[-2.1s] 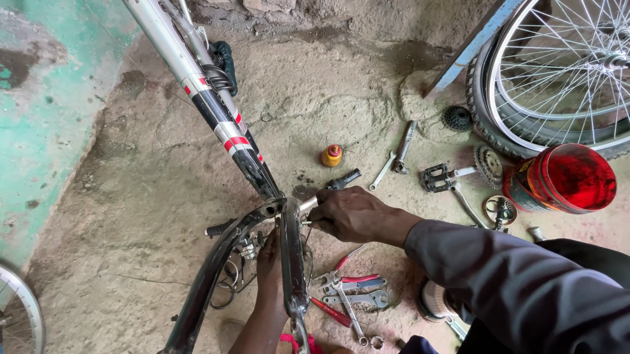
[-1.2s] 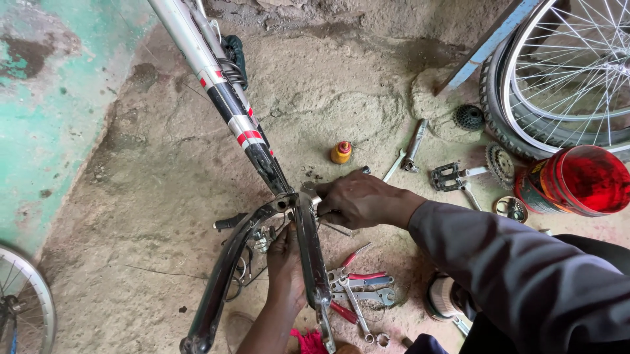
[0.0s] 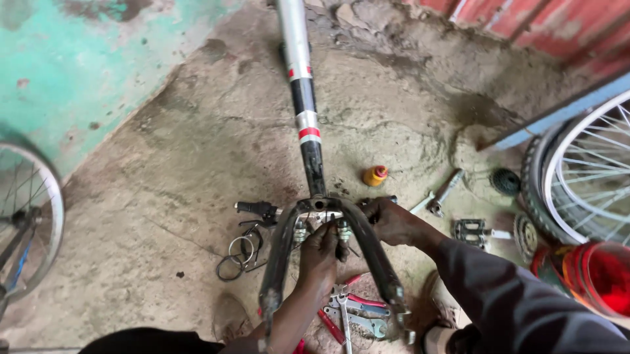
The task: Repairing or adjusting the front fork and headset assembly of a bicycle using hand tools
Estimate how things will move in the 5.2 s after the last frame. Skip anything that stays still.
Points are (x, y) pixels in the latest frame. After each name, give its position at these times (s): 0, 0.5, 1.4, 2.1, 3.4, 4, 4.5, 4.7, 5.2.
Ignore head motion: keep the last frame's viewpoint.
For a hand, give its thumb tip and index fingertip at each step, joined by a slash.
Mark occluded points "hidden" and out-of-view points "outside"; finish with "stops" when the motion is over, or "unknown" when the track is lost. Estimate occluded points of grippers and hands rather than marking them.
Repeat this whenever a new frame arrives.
folding hex key multi-tool: (342, 250) (341, 248) (336, 245) hidden (285, 310) (288, 227) (287, 224) (283, 261) (284, 271)
left hand: (335, 231)/(342, 228) (337, 228)/(339, 223) (325, 225)/(329, 228) (329, 225)/(334, 226) (278, 268)/(294, 283) (302, 233)/(302, 221) (296, 223)/(293, 221) (285, 215)/(287, 231) (295, 227)/(297, 220)
right hand: (361, 234)/(373, 236) (353, 217)/(351, 210) (366, 214)/(360, 232) (369, 207)/(368, 220) (309, 280)/(303, 281) (318, 240)/(308, 210) (322, 234)/(310, 215) (318, 227)/(308, 215) (320, 232)/(312, 234)

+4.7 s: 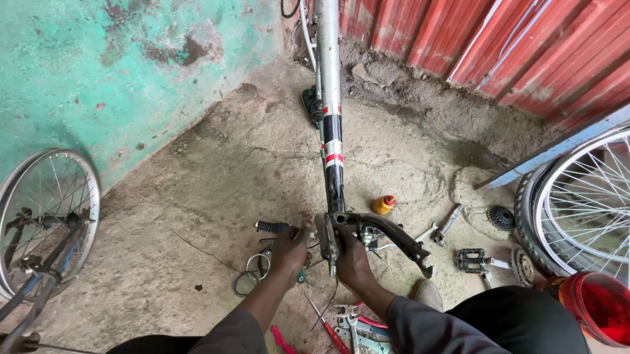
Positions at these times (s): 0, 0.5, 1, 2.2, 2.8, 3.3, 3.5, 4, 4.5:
folding hex key multi-tool: (303, 267) (305, 275) (307, 272) (311, 273) stops
left hand: (308, 226)/(308, 241) (317, 236)/(317, 232) (321, 232)/(322, 234) (326, 234)/(325, 233) (322, 232)/(323, 237) (322, 233)/(322, 236) (321, 235)/(320, 233) (312, 234)/(317, 238) (316, 236)/(315, 234)
right hand: (339, 235)/(328, 228) (338, 243)/(330, 244) (337, 245)/(330, 243) (337, 246)/(331, 241) (338, 247)/(332, 241) (340, 241)/(327, 242) (339, 244)/(331, 235) (341, 241)/(335, 240) (339, 246)/(335, 240)

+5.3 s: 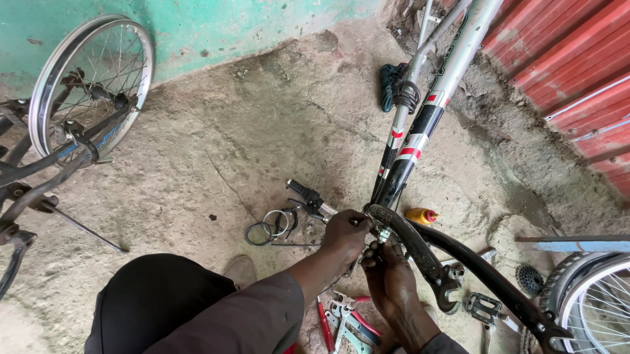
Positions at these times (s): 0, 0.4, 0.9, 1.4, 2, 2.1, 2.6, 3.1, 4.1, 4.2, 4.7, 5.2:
folding hex key multi-tool: (351, 264) (352, 262) (351, 262) (351, 262) (353, 262) (352, 261) (346, 253) (347, 252) (346, 253) (338, 256) (350, 223) (354, 223)
left hand: (372, 224)/(371, 225) (371, 230)/(369, 222) (371, 235)/(369, 219) (372, 226)/(366, 221) (373, 227)/(371, 225) (368, 226)/(368, 225) (353, 214)/(358, 213) (354, 211)/(363, 211) (364, 220)/(368, 211) (364, 226)/(365, 217) (368, 229)/(368, 225) (370, 231)/(370, 227)

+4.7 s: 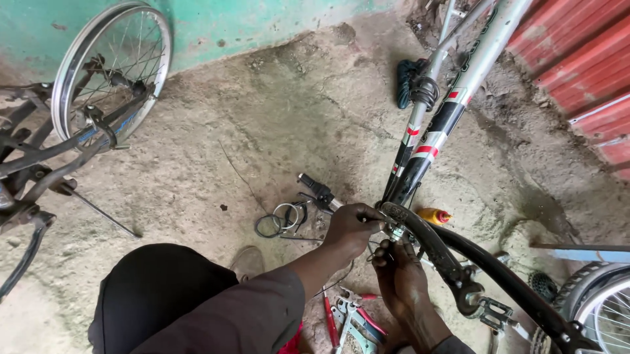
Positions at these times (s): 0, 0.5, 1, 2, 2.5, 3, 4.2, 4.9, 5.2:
folding hex key multi-tool: (362, 220) (366, 221) (365, 220) (360, 249) (360, 258) stops

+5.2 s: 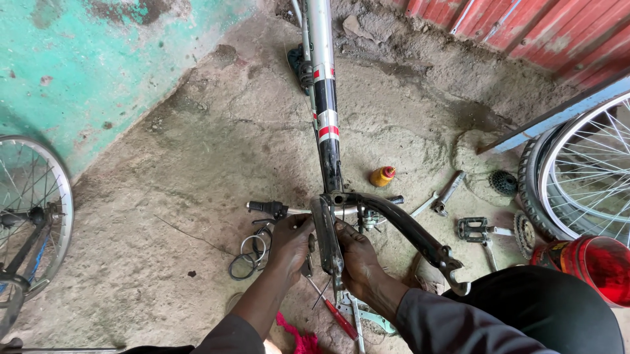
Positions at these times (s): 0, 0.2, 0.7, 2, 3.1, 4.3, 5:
folding hex key multi-tool: (308, 264) (308, 265) (307, 264) (305, 259) (308, 263) (309, 259) (289, 252)
left hand: (315, 222)/(317, 221) (318, 219)/(318, 222) (318, 222)/(317, 220) (313, 221)/(315, 221) (320, 225)/(317, 222) (314, 224)/(315, 223) (276, 224)/(288, 228)

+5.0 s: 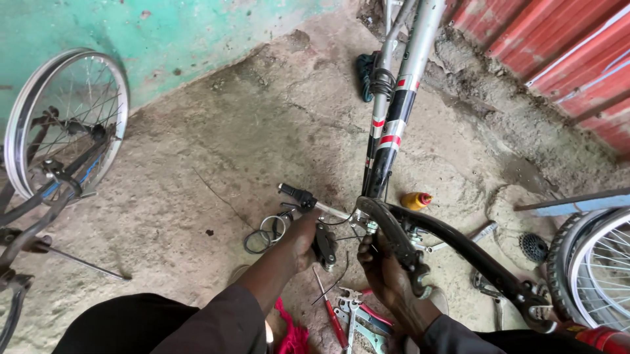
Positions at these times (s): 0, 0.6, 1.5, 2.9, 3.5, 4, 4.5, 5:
folding hex key multi-tool: (325, 246) (334, 239) (339, 217) (346, 225) (342, 225) (340, 222) (330, 248) (342, 223)
left hand: (321, 215)/(330, 223) (340, 223)/(341, 219) (346, 218)/(341, 220) (352, 227)/(356, 220) (353, 228)/(349, 213) (358, 225)/(342, 213) (359, 226)/(356, 231) (350, 228)/(355, 222)

